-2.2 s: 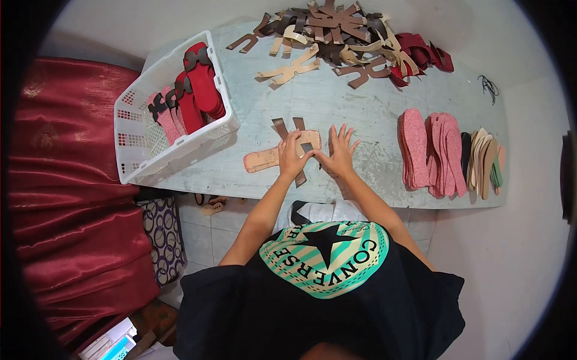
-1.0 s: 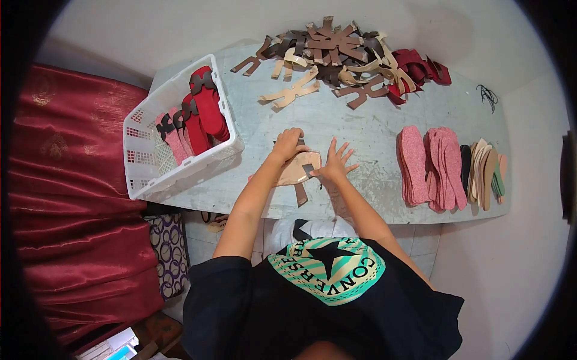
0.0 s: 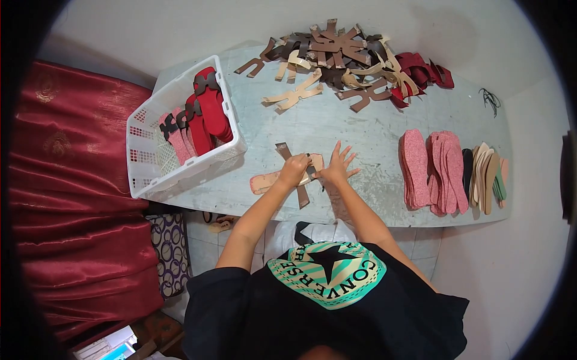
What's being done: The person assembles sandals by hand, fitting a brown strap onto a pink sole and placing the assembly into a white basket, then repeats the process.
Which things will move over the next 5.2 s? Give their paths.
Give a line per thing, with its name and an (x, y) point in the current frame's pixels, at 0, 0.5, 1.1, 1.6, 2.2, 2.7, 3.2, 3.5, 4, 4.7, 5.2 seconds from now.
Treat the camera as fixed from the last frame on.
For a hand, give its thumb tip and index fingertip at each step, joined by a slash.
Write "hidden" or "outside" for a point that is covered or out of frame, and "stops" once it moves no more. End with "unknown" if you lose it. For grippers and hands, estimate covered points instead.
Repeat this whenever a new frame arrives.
left hand: (311, 163)/(307, 161) (306, 167)/(308, 162) (304, 173)/(308, 163) (307, 176)/(309, 164) (307, 178)/(308, 166) (313, 212)/(304, 188) (303, 206)/(300, 193) (304, 200)/(304, 195) (297, 181)/(295, 178) (295, 170)/(293, 169) (294, 170)/(292, 167)

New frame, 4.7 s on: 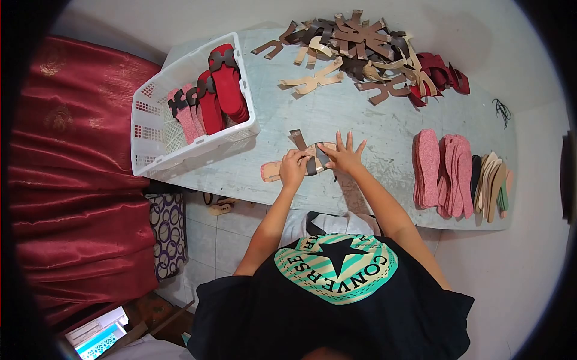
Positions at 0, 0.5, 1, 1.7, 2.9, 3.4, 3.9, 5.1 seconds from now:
left hand: (309, 157)/(307, 156) (309, 157)/(306, 154) (308, 157)/(302, 150) (308, 157)/(292, 145) (310, 158)/(300, 144) (305, 160)/(310, 151) (306, 161)/(310, 155) (311, 179)/(311, 162)

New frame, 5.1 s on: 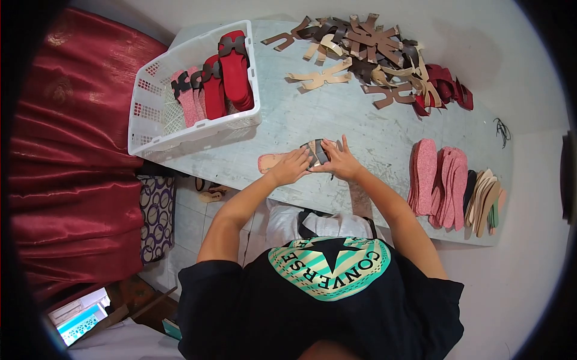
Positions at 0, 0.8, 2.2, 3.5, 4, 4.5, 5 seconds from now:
pink sole with tan underside: (295, 158) (294, 159) (290, 160) (214, 173) (191, 157) (172, 143) (156, 112)
dark brown H-shaped strap: (315, 154) (315, 153) (315, 164) (236, 173) (200, 154) (179, 131) (158, 97)
left hand: (308, 174)/(310, 158) (315, 174)/(310, 158) (297, 169)/(308, 158) (229, 182)/(234, 173) (198, 160)/(198, 149) (182, 134)/(182, 129) (161, 94)/(158, 86)
right hand: (326, 165)/(311, 169) (329, 161)/(321, 154) (328, 171)/(321, 164) (250, 178)/(244, 176) (215, 157)/(200, 148) (183, 131)/(176, 114) (162, 90)/(152, 68)

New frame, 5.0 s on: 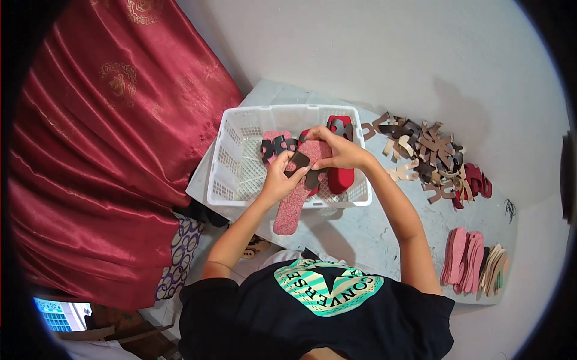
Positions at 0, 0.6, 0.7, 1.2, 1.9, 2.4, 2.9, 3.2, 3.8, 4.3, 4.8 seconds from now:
pink sole with tan underside: (298, 184) (279, 158) (280, 160) (282, 164) (283, 165) (282, 165) (282, 164) (282, 164) (282, 163) (282, 163) (286, 167)
dark brown H-shaped strap: (305, 170) (278, 144) (279, 145) stops
left hand: (307, 167)/(303, 157) (275, 143)/(270, 140) (276, 144)/(271, 141) (279, 148)/(275, 144) (280, 149)/(275, 149) (280, 150)/(273, 150) (280, 150)/(267, 151) (281, 149)/(266, 151) (281, 148)/(264, 156) (278, 159)/(267, 153) (374, 205)/(371, 198)
right hand: (314, 166)/(307, 136) (288, 171)/(286, 153) (286, 177)/(281, 159) (283, 194)/(277, 173) (287, 195)/(279, 178) (293, 186)/(282, 179) (295, 183)/(283, 179) (292, 183)/(281, 178) (290, 188)/(279, 178) (317, 185)/(310, 167) (377, 227)/(383, 210)

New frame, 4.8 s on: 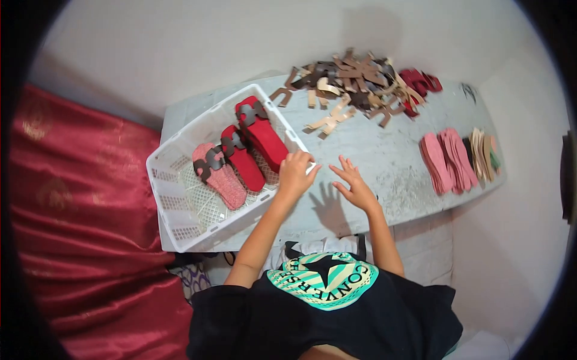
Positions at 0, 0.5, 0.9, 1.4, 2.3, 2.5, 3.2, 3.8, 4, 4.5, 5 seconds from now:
pink speckled sole: (437, 162) (437, 162) (437, 162) (441, 161) (439, 156) (435, 155) (369, 145) (324, 114) (328, 104) (332, 106) (334, 107)
left hand: (318, 167)/(310, 162) (402, 193)/(399, 186) (422, 187)/(420, 177) (428, 155)/(423, 139) (433, 137)/(422, 125) (429, 139)/(420, 130) (373, 161)/(370, 152) (326, 125)/(325, 118) (330, 115)/(329, 108) (334, 115)/(333, 109) (334, 117)/(334, 111)
right hand: (334, 186)/(330, 166) (409, 205)/(412, 192) (434, 203)/(437, 197) (444, 188)/(452, 182) (444, 187)/(453, 182) (440, 189)/(450, 182) (389, 185)/(393, 177) (361, 158)/(358, 154) (359, 139)/(358, 134) (361, 113)/(362, 103) (383, 92)/(378, 87)

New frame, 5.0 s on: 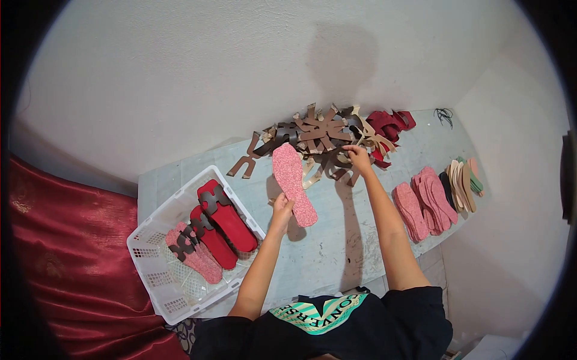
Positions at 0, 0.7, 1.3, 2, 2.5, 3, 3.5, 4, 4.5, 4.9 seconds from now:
pink speckled sole: (294, 184) (306, 196) (354, 254) (337, 260) (331, 256) (347, 276) (343, 266) (340, 272) stops
dark brown H-shaped strap: (335, 159) (380, 190) (372, 231) (344, 232) (383, 267) (362, 251) (344, 237) (339, 237) (342, 247) (341, 246)
left hand: (294, 198)/(294, 190) (302, 204)/(303, 192) (341, 266)/(351, 251) (329, 273)/(331, 257) (320, 267)/(325, 250) (341, 285)/(348, 269) (340, 284)/(337, 254) (342, 282)/(332, 253) (311, 263)/(335, 251) (317, 257)/(328, 245)
right hand: (348, 153)/(342, 147) (378, 152)/(370, 153) (358, 203)/(350, 193) (378, 241)/(377, 235) (380, 263)/(377, 259) (344, 246)/(340, 237) (378, 251)/(386, 228) (369, 252)/(372, 228) (368, 257)/(379, 230) (368, 258)/(381, 231)

